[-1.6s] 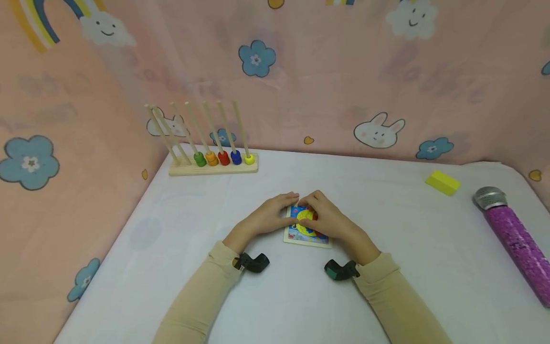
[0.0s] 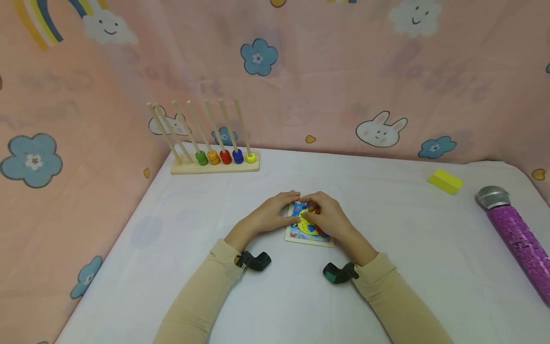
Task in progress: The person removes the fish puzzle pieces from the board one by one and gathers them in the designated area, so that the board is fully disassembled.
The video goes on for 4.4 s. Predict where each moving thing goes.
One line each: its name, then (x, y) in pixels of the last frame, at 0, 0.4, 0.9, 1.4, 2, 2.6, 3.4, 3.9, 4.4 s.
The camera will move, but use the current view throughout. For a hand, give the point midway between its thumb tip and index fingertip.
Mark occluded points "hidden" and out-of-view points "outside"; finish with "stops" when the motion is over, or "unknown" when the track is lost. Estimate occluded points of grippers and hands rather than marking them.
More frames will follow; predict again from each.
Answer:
blue corner puzzle piece with yellow patch: (300, 206) (318, 206) (359, 206) stops
right hand: (309, 207) (327, 204) (369, 202) (373, 204) (374, 203) (368, 201) (329, 205) (317, 208) (316, 212)

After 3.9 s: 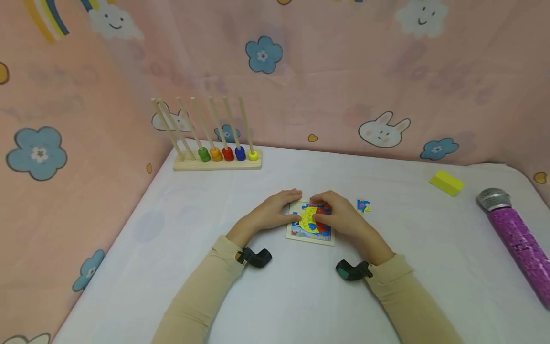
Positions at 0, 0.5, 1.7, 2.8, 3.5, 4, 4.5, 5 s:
yellow, red and blue edge puzzle piece: (311, 207) (311, 208) (312, 206) (337, 200) (381, 206) stops
right hand: (318, 207) (318, 211) (320, 207) (346, 199) (391, 203) stops

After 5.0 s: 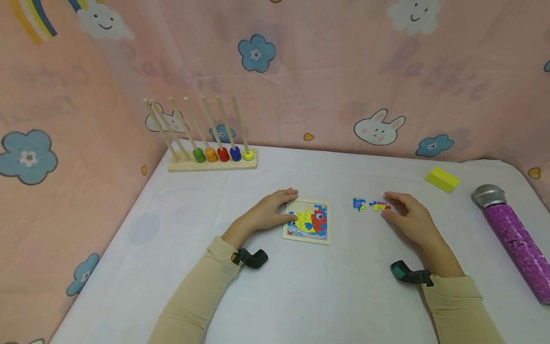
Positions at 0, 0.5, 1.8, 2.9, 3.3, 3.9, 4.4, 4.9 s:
red and blue fish-eye corner puzzle piece: (320, 210) (320, 210) (320, 210) (320, 210) (321, 209) (320, 209) (324, 206) (352, 202)
right hand: (390, 200) (381, 199) (324, 209) (325, 211) (326, 209) (327, 207) (331, 204) (359, 201)

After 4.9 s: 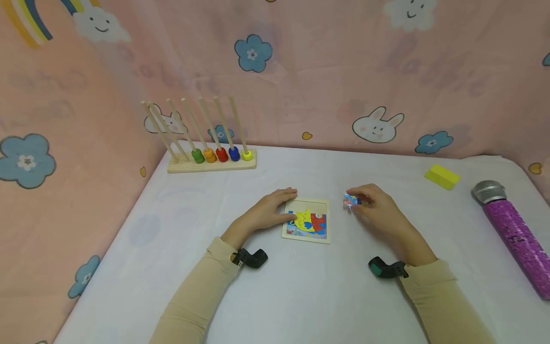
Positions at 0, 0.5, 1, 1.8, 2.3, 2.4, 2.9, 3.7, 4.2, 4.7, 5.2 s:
red and blue fish-eye corner puzzle piece: (351, 201) (397, 202) (400, 206) stops
right hand: (358, 199) (402, 198) (409, 203) (407, 197) (374, 201) (367, 203) (328, 208) (303, 217) stops

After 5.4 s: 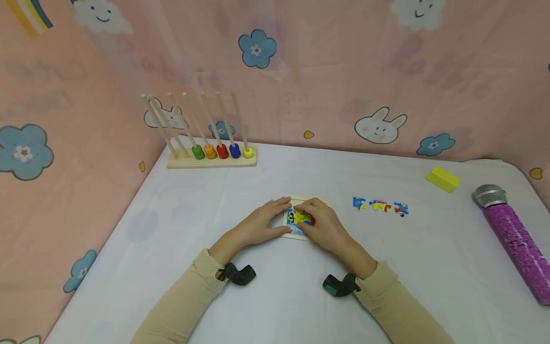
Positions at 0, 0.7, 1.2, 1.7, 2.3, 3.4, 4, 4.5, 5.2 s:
blue and yellow fish-tail puzzle piece: (295, 216) (295, 215) (310, 211) (355, 217) (363, 221) stops
right hand: (303, 215) (302, 214) (317, 211) (361, 216) (367, 220) (364, 215) (335, 216) (313, 213) (312, 218)

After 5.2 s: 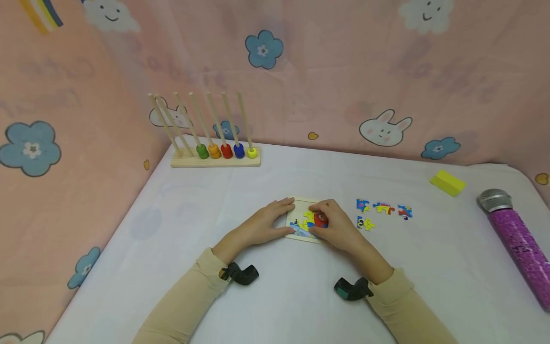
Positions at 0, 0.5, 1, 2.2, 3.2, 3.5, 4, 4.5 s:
yellow fish-body puzzle piece with blue fin: (309, 219) (310, 218) (310, 218) (351, 217) (386, 227) stops
right hand: (316, 219) (317, 217) (319, 215) (360, 214) (394, 224) stops

